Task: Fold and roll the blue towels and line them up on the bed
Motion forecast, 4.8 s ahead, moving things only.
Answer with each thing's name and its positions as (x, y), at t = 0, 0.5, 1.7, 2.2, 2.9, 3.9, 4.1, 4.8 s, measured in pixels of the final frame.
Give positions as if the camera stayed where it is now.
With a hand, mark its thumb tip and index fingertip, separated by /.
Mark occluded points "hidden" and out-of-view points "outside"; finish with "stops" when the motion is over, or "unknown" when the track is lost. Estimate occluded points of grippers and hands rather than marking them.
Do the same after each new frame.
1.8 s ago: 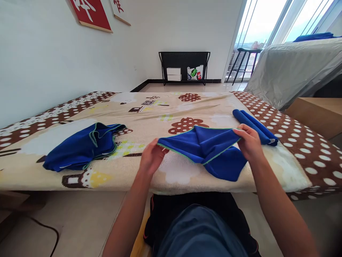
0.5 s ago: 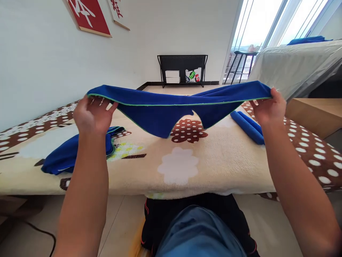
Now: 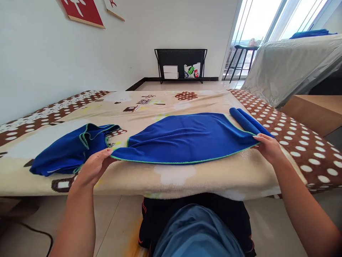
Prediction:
blue towel with green trim: (186, 138) (186, 139) (186, 138) (185, 138) (186, 139) (187, 149) (186, 151) (184, 157)
left hand: (114, 151)/(116, 152) (113, 155)/(118, 152) (110, 158)/(116, 151) (110, 159)/(115, 152) (110, 159)/(116, 154) (131, 143)/(127, 138) unknown
right hand: (254, 137)/(259, 140) (253, 149)/(260, 150) (258, 149)/(262, 150) (257, 149)/(263, 150) (257, 149)/(263, 151) (240, 134)/(241, 134) (226, 125)/(227, 123) (222, 117)/(223, 117)

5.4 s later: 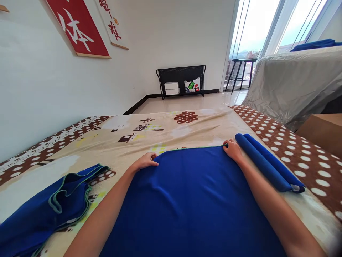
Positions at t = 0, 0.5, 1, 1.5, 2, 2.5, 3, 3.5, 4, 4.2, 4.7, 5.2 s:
blue towel with green trim: (191, 200) (194, 195) (183, 195) (182, 197) (185, 200) (187, 201) (187, 201) (186, 199) (185, 197) (185, 195) stops
left hand: (160, 165)/(157, 161) (162, 155)/(159, 155) (147, 159)/(146, 158) (140, 157)/(137, 154) (134, 153)/(136, 152) (183, 159)/(184, 151) (152, 161)/(150, 154) (132, 156)/(128, 156) (131, 153)/(131, 154) (131, 150)/(131, 150) (133, 147)/(132, 147) (140, 149)/(142, 144)
right hand: (225, 146)/(223, 146) (226, 144)/(225, 143) (225, 145)/(229, 147) (226, 144)/(229, 145) (227, 143)/(227, 143) (183, 155)/(180, 151) (223, 153)/(222, 147) (230, 147)/(229, 143) (229, 146)/(229, 145) (229, 146)/(230, 146) (230, 143)/(230, 143) (227, 145)/(225, 141)

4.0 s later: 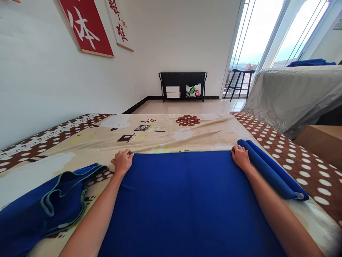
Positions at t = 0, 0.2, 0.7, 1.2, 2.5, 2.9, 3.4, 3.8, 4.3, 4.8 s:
left hand: (132, 153)/(131, 154) (133, 149)/(132, 150) (135, 147)/(133, 146) (142, 149)/(145, 144) (146, 157)/(144, 151) (193, 202)/(196, 179) (194, 253)/(200, 218) unknown
right hand: (232, 150)/(232, 150) (232, 150)/(232, 151) (233, 148)/(233, 148) (231, 149)/(228, 146) (226, 155)/(226, 150) (191, 192)/(187, 176) (198, 244)/(188, 215) unknown

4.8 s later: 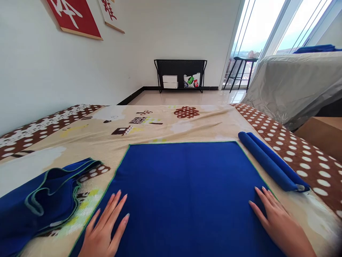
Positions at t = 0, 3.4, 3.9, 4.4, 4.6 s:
blue towel with green trim: (187, 193) hidden (187, 181) (206, 182) (205, 174)

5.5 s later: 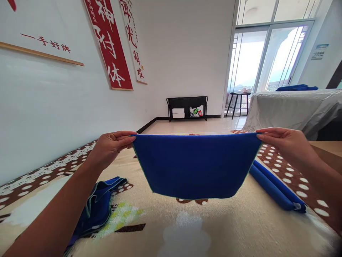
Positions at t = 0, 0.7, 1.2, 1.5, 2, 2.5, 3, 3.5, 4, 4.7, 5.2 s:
blue towel with green trim: (195, 166) (195, 168) (199, 184) (202, 212) (200, 209) stops
left hand: (136, 138)/(136, 134) (148, 136)/(146, 135) (140, 205)/(143, 204) (143, 242)/(141, 248) (195, 179)/(195, 170) (171, 171)/(170, 169) (170, 172)/(167, 174) (169, 171)/(167, 173) (167, 170)/(165, 174) (166, 172)/(165, 175) (166, 172)/(165, 172)
right hand: (258, 136)/(258, 131) (244, 131)/(247, 133) (268, 193)/(269, 194) (272, 239)/(274, 245) (195, 178)/(192, 170) (220, 171)/(219, 167) (225, 170)/(230, 175) (226, 169)/(229, 173) (228, 169)/(229, 170) (227, 170)/(228, 171) (227, 168)/(227, 167)

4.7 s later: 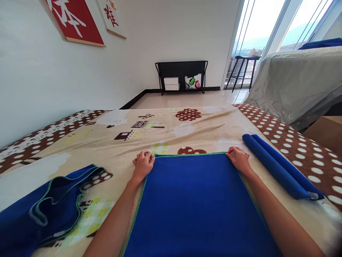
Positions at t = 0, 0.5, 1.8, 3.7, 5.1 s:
left hand: (153, 158)/(152, 161) (153, 157)/(153, 156) (176, 194)/(178, 175) (124, 243)/(125, 238) unknown
right hand: (227, 153)/(228, 154) (229, 151)/(228, 149) (215, 198)/(212, 180) (269, 235)/(270, 228) unknown

